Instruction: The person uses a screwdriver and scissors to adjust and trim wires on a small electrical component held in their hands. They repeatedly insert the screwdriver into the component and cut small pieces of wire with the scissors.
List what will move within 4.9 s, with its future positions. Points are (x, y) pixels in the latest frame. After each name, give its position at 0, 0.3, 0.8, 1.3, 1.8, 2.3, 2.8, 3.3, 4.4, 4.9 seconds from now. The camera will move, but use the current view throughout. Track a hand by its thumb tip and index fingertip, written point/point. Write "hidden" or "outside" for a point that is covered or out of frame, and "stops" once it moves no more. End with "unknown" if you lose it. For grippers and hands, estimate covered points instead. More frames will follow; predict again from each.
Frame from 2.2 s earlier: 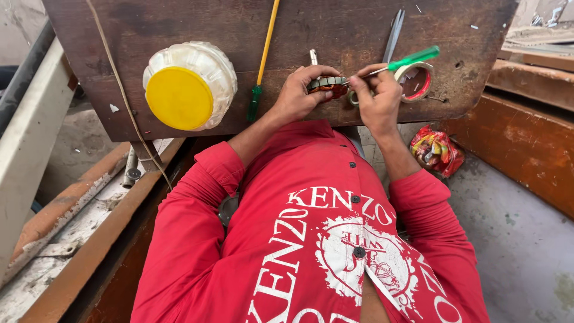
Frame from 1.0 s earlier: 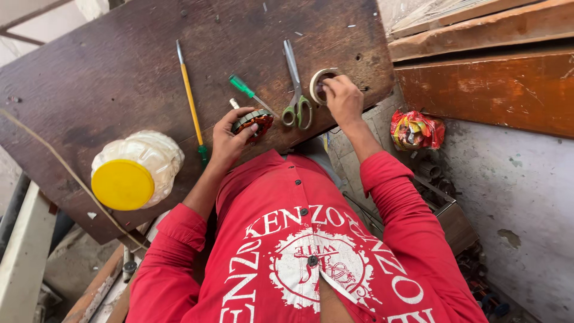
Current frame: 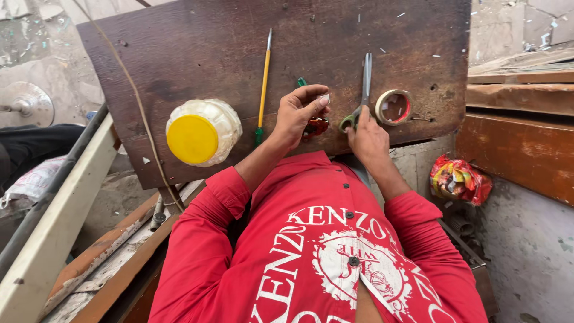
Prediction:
green-handled scissors: (365, 100) (361, 104) (330, 119) (332, 119) (338, 120) (333, 116) (348, 107) (340, 96) stops
small white insulation paper piece: (325, 99) (318, 97) (324, 98) (323, 99) (323, 100) (323, 105) (321, 101) (326, 103) (318, 116) (329, 107)
left hand: (324, 101)/(325, 92) (316, 98)/(318, 91) (321, 99)/(323, 92) (322, 99)/(323, 93) (321, 100)/(323, 90) (321, 103)/(323, 96) (321, 102)/(322, 90) (321, 103)/(325, 97) (316, 114)/(320, 106) (325, 114)/(324, 92)
right hand: (347, 123)/(364, 100) (350, 130)/(370, 109) (323, 156)/(335, 112) (321, 154)/(336, 109) (326, 155)/(342, 113) (321, 154)/(338, 110) (344, 136)/(354, 104) (329, 104)/(327, 97) (327, 111)/(324, 105) (334, 107)/(332, 101)

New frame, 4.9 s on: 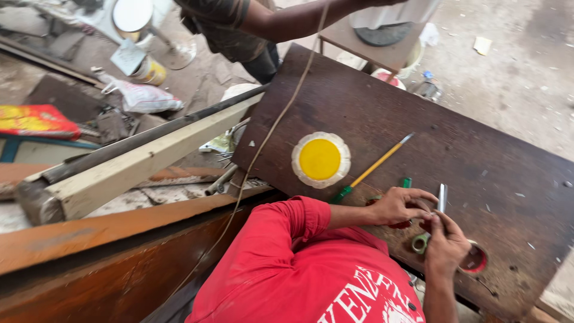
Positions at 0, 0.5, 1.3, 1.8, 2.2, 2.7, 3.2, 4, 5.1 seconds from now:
small motor stator with copper windings and shaft: (400, 221) (400, 221) (401, 213) (404, 211) (405, 209) (403, 207) (401, 208) (402, 210) (402, 223)
small white insulation paper piece: (432, 214) (431, 215) (434, 227) (406, 222) (410, 217) (415, 211) (416, 214) (412, 212) (406, 224)
left hand: (428, 216)/(438, 201) (426, 216)/(436, 196) (401, 221)/(410, 204) (404, 217)/(415, 202) (404, 211)/(416, 201) (404, 213)/(413, 203) (403, 213)/(411, 202) (404, 211)/(408, 206) (401, 228)/(410, 216)
right hand: (436, 218)/(436, 211) (433, 219)/(435, 211) (435, 230)/(443, 227) (408, 225)/(411, 222) (408, 222)/(410, 217) (417, 215)/(422, 213) (417, 218)/(419, 214) (413, 217)/(416, 212) (407, 230)/(417, 217)

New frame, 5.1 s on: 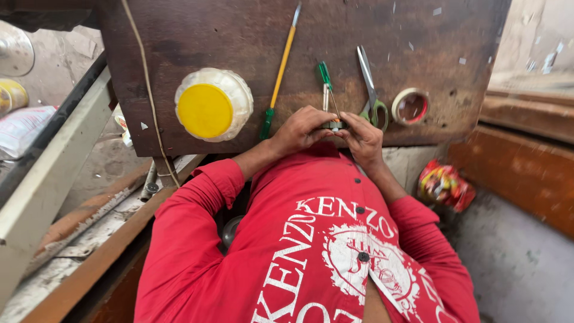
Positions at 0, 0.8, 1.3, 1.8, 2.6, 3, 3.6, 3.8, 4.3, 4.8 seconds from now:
small motor stator with copper windings and shaft: (332, 127) (329, 114) (329, 116) (331, 117) (331, 113) (337, 133) (317, 120) (314, 111) stops
small green-handled screwdriver: (329, 86) (329, 86) (329, 86) (329, 86) (329, 86) (329, 86) (329, 86) (323, 93) (339, 80) (371, 79)
small white insulation paper piece: (335, 126) hidden hidden hidden (342, 112) (353, 114) hidden hidden hidden hidden
left hand: (331, 135)/(334, 117) (332, 120)/(335, 103) (331, 119)/(335, 102) (334, 122)/(338, 105) (333, 129)/(333, 102) (337, 156)/(338, 115) (318, 129)/(317, 116) (318, 119)/(314, 102) (315, 118)/(313, 102) (315, 114)/(314, 99)
right hand: (339, 131)/(343, 112) (339, 123)/(335, 115) (337, 121)/(333, 113) (343, 123)/(338, 115) (346, 120)/(350, 117) (354, 117)/(355, 117) (336, 108)/(344, 103) (336, 106)/(341, 101) (342, 92)/(332, 76) (353, 90)/(352, 88)

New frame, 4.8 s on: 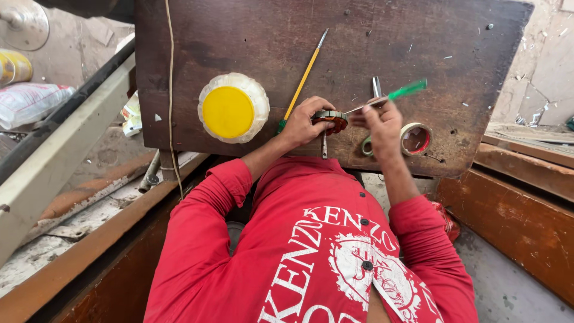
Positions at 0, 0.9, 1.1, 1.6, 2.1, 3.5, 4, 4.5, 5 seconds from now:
small green-handled screwdriver: (387, 97) (366, 118) (366, 116) (363, 138) (386, 120) (346, 107) stops
small white insulation paper piece: hidden hidden hidden (363, 115) (363, 115) (363, 115) (349, 120) (332, 126) (333, 120)
right hand: (370, 105)/(369, 103) (342, 120)/(353, 114) (341, 117)/(352, 112) (339, 122)/(348, 123) (357, 119)/(364, 118) (354, 127)/(356, 121) (355, 120)/(356, 113) (340, 130)/(338, 125) (338, 129)/(337, 122)

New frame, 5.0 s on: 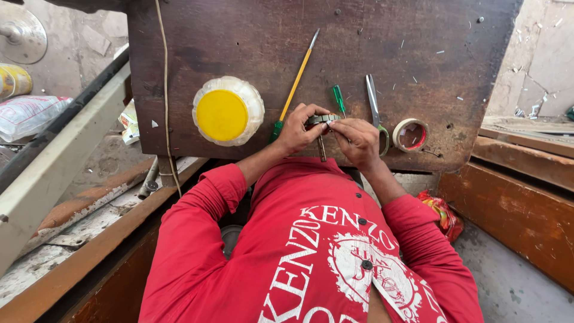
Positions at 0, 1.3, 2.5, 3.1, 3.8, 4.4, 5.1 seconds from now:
small motor stator with copper windings and shaft: (321, 121) (321, 127) (324, 137) (327, 136) (324, 132) (330, 120) (335, 121)
small green-handled screwdriver: (342, 107) (342, 107) (342, 107) (342, 107) (342, 107) (380, 92) (369, 109)
left hand: (325, 127)/(327, 115) (327, 138)/(329, 118) (325, 145)/(322, 132) (328, 145)/(327, 129) (324, 145)/(326, 115) (333, 123)/(330, 109) (337, 126)/(339, 109)
right hand: (335, 132)/(333, 125) (331, 136)/(326, 130) (332, 143)/(334, 129) (331, 143)/(335, 126) (330, 143)/(329, 126) (366, 103)/(368, 103) (352, 117)/(362, 108)

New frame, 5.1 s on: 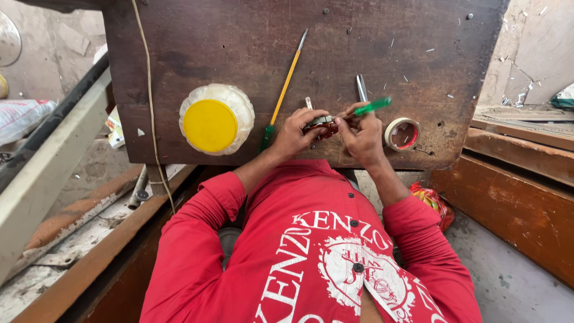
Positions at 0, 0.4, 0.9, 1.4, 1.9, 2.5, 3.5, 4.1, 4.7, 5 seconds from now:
small motor stator with copper windings and shaft: (321, 126) (322, 124) (317, 122) (316, 124) (310, 130) (320, 125) (318, 124) (322, 124) stops
small green-handled screwdriver: (356, 112) (362, 104) (344, 106) (338, 107) (387, 108) (366, 108) (346, 104) (381, 108) (371, 111) (373, 102)
left hand: (324, 131)/(325, 114) (325, 130)/(324, 111) (327, 127)/(323, 114) (327, 128)/(323, 115) (311, 137)/(310, 118) (323, 135)/(317, 113) (324, 127)/(318, 115) (324, 133)/(325, 115) (325, 128)/(328, 113) (327, 130)/(329, 114)
right hand: (339, 121)/(348, 112) (338, 116)/(347, 108) (325, 117)/(335, 108) (323, 115)/(331, 110) (356, 113)/(364, 109) (340, 113)/(348, 107) (324, 115)/(330, 109) (347, 118)/(355, 113) (342, 116)/(348, 112) (345, 111)/(351, 107)

